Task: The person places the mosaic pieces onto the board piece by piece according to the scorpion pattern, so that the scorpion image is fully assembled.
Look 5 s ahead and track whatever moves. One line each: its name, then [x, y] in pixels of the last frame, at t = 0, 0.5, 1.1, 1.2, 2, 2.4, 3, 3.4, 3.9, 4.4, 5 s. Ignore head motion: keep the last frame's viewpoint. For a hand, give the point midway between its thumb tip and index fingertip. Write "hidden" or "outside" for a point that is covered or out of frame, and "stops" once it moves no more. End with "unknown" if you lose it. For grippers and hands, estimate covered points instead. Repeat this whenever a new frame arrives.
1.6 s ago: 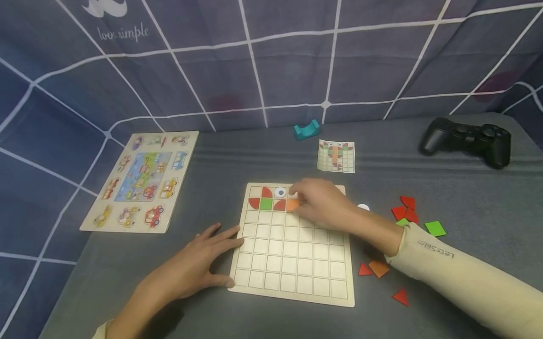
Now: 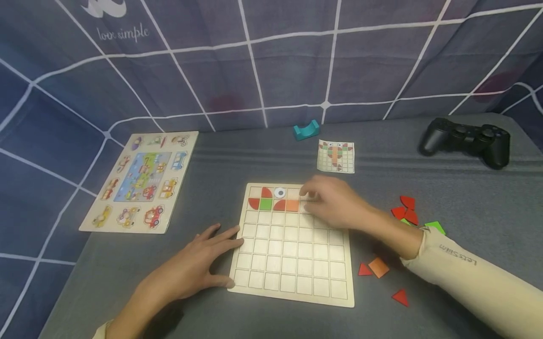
red quarter-circle tile: [399, 213] [400, 213] [401, 213] [400, 213] [393, 213] [392, 214] [390, 211] [390, 212] [373, 210] [322, 202] [306, 205]
right hand: [304, 201] [354, 214] [395, 212] [395, 212] [389, 215] [390, 214] [390, 215] [388, 216] [370, 215] [321, 207] [304, 210]

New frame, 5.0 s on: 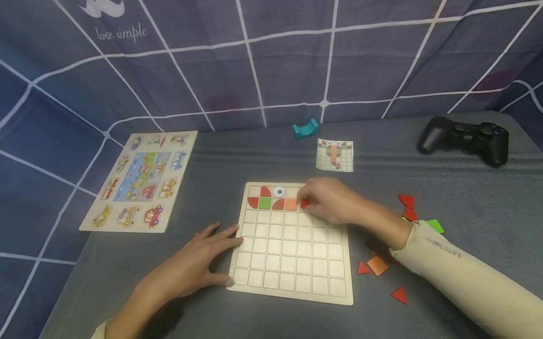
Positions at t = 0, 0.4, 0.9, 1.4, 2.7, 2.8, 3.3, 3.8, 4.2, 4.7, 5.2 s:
round white eye tile: hidden hidden hidden hidden [361, 209] [362, 210] [363, 212] [344, 205] [314, 196] [305, 193] [305, 193]
right hand: [302, 209] [300, 210] [301, 209] [310, 207] [362, 213] [362, 214] [362, 216] [344, 209] [315, 197] [305, 194] [304, 194]

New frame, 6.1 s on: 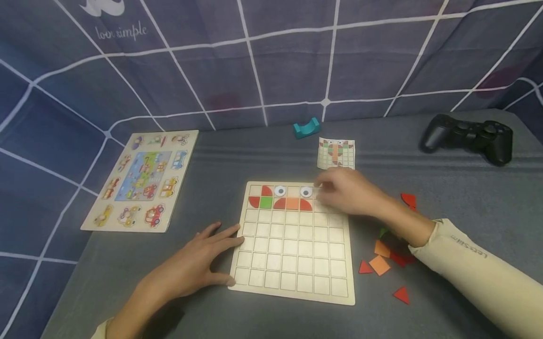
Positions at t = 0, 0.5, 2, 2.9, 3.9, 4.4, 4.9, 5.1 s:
red quarter-circle tile: [409, 200] hidden [408, 201] [366, 194] [319, 191] stops
right hand: [317, 192] [377, 191] [406, 204] [364, 198] [320, 193] [322, 194] stops

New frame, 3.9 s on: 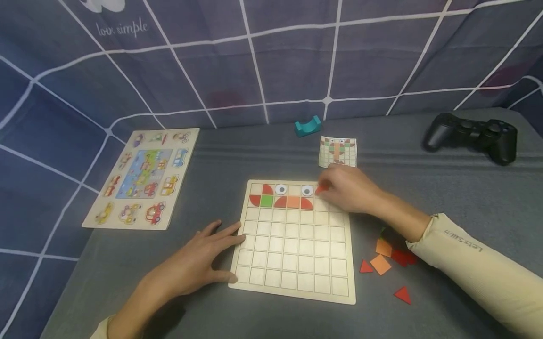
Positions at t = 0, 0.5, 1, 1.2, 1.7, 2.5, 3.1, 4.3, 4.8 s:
green square tile: hidden hidden hidden hidden hidden [399, 224] [397, 224] [398, 224] [361, 213]
right hand: [321, 192] [323, 193] [323, 193] [325, 192] [355, 203] [398, 226] [395, 226] [396, 225] [358, 217]

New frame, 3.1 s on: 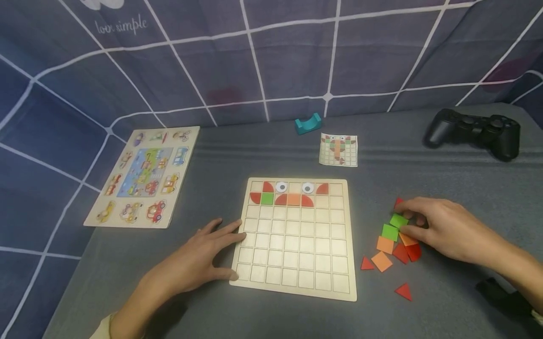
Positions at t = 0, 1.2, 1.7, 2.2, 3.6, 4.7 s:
green square tile: [398, 221] [399, 221] [362, 210] [324, 201] stops
right hand: [396, 223] [398, 222] [359, 214] [322, 203] [321, 204] [415, 206]

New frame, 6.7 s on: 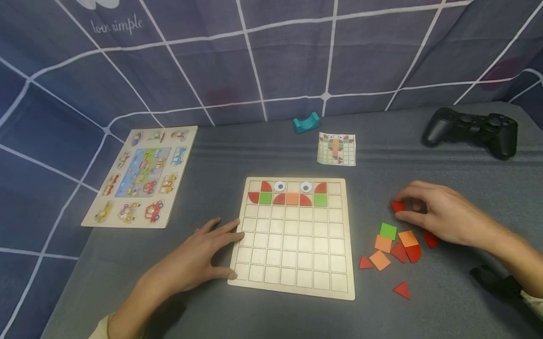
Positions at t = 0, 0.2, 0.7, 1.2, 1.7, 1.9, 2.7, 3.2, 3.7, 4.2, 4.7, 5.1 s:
red quarter-circle tile: [398, 206] [386, 205] [348, 202] [335, 199] stops
right hand: [396, 212] [382, 210] [343, 203] [332, 199] [331, 201] [334, 200] [338, 199] [365, 204] [393, 220] [391, 232] [391, 232] [386, 234]

